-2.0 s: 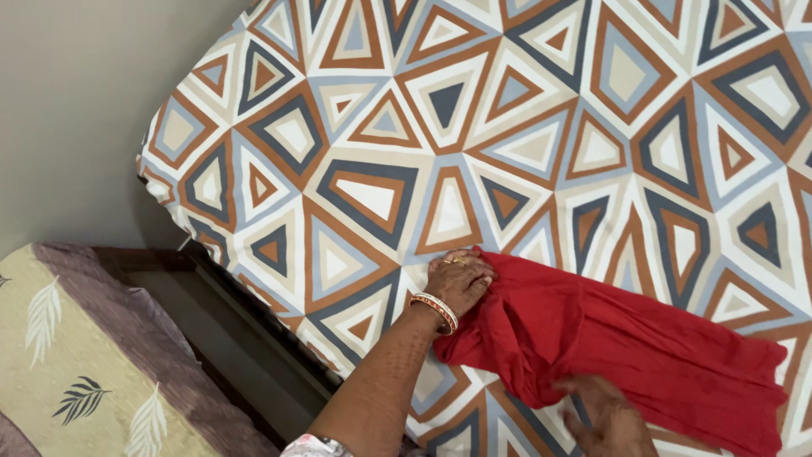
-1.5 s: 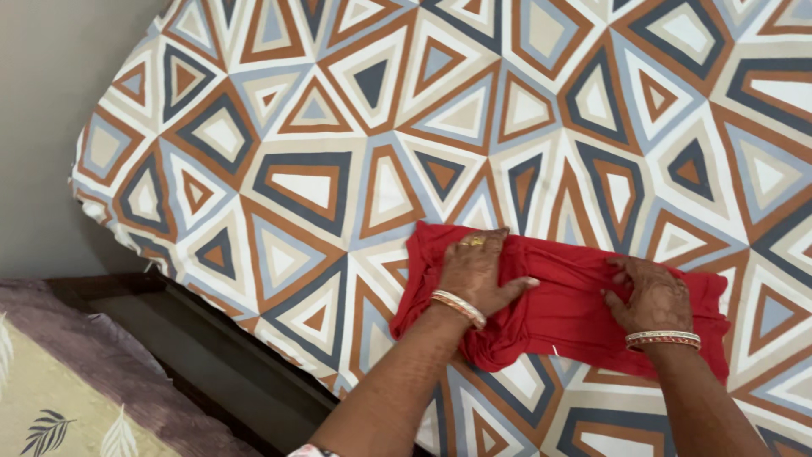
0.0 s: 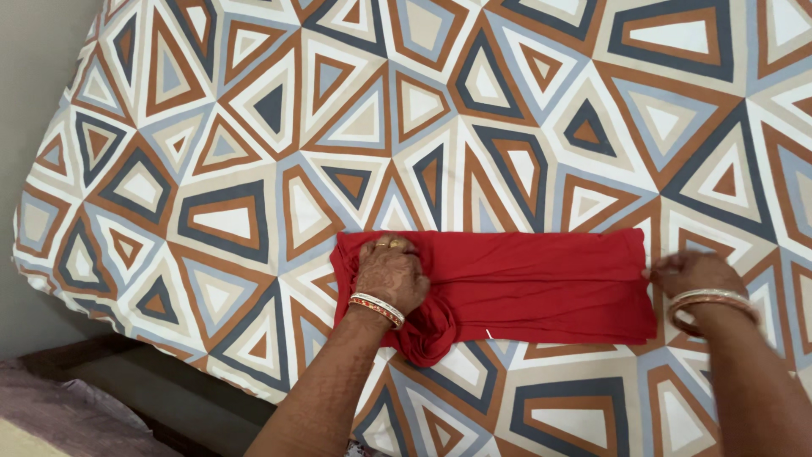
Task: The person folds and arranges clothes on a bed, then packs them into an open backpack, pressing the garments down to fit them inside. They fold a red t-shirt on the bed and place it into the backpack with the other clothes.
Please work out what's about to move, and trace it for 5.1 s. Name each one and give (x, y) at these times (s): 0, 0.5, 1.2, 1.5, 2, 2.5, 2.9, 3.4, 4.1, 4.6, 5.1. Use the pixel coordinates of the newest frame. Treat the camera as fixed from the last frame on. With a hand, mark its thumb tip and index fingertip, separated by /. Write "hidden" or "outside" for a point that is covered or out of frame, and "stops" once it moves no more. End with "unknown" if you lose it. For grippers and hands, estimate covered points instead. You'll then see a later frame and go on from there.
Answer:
red t-shirt: (492, 287) (495, 286) (503, 280) (485, 287) (480, 324) (481, 287) (480, 297) (481, 315) (485, 309) (487, 330) (491, 334)
left hand: (418, 278)/(418, 270) (443, 274)/(422, 228) (379, 312)/(387, 292) (421, 380)/(410, 351) outside/(468, 455) (456, 387)/(458, 376) (482, 387)/(475, 380) (456, 392)/(453, 389) (467, 444)/(439, 398) outside/(415, 433) outside/(425, 452)
right hand: (639, 268)/(656, 268) (575, 264)/(621, 226) (454, 341)/(453, 317) (468, 377)/(475, 343) (480, 439)/(481, 391) (515, 360)/(507, 348) (510, 407)/(524, 378) outside/(493, 423) (481, 410)/(487, 401) (474, 442)/(489, 414) (475, 456)/(473, 428)

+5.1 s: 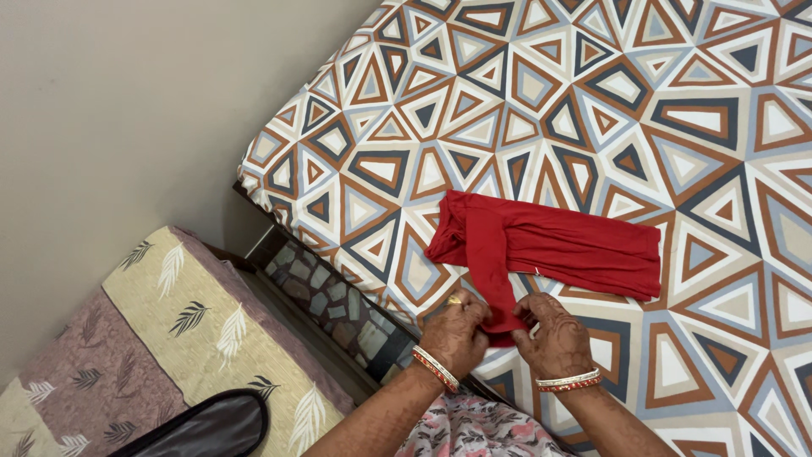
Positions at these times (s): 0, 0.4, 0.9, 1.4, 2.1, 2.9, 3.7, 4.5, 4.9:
red t-shirt: (546, 245) (545, 245) (545, 243) (550, 242) (545, 274) (549, 273) (558, 280) (551, 272) (550, 272)
left hand: (481, 336)/(486, 313) (481, 335)/(477, 309) (496, 309)/(490, 303) (496, 223)/(488, 231) (480, 246)/(474, 241) (484, 234)/(476, 235) (488, 238)/(481, 239) (527, 262)/(537, 241) (522, 301)/(537, 237)
right hand: (516, 333)/(520, 311) (525, 333)/(523, 308) (495, 341)/(503, 295) (518, 279)/(507, 278) (662, 299)/(668, 298) (500, 280)/(510, 268) (501, 296)/(499, 289) (569, 295)/(570, 277) (573, 282)/(572, 267)

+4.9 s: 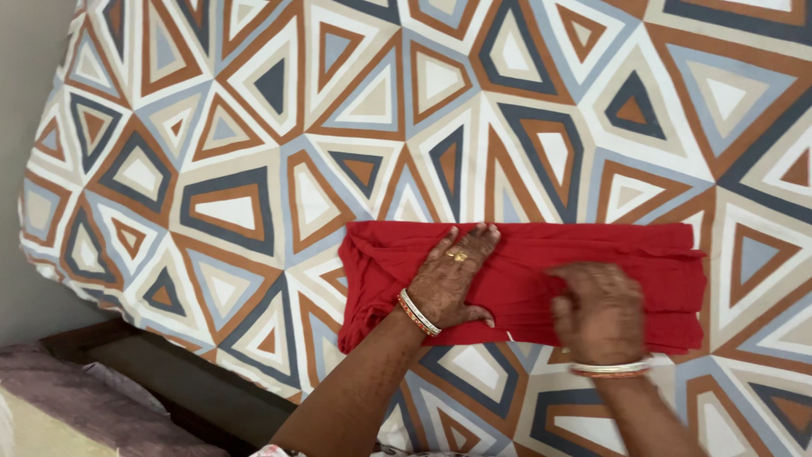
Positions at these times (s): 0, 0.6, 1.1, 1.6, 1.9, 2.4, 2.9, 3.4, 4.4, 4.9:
red t-shirt: (523, 284) (518, 282) (512, 282) (479, 281) (474, 279) (488, 274) (428, 279) (432, 275) (436, 289) (450, 283)
left hand: (492, 330)/(496, 232) (493, 332)/(488, 227) (643, 328)/(621, 255) (565, 280)/(559, 254) (577, 304)/(545, 256) (630, 301)/(572, 240) (406, 290)/(399, 252) (362, 316)/(345, 305) (400, 375)/(402, 351) (410, 323)/(397, 321)
right hand: (557, 296)/(553, 272) (666, 280)/(717, 265) (636, 282)/(681, 260) (588, 274)/(613, 233) (564, 278)/(581, 231) (583, 292)/(602, 252) (403, 313)/(419, 255) (431, 265)/(425, 214) (533, 331)/(520, 306) (503, 295)/(523, 296)

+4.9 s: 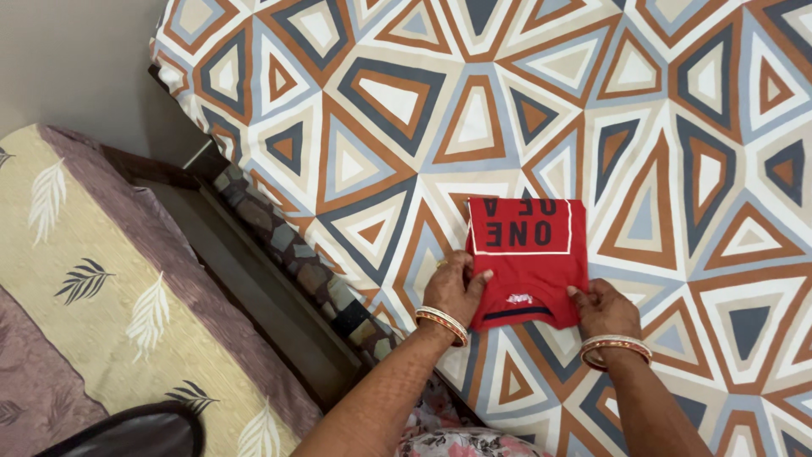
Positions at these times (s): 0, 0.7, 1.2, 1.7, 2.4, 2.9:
red t-shirt: (527, 260) (529, 283) (485, 300) outside outside outside
left hand: (486, 277)/(470, 272) (509, 286)/(503, 269) (428, 386)/(444, 308) outside outside outside
right hand: (565, 291)/(579, 301) (537, 283)/(551, 280) (561, 258)/(519, 247) (304, 351)/(283, 343) outside outside

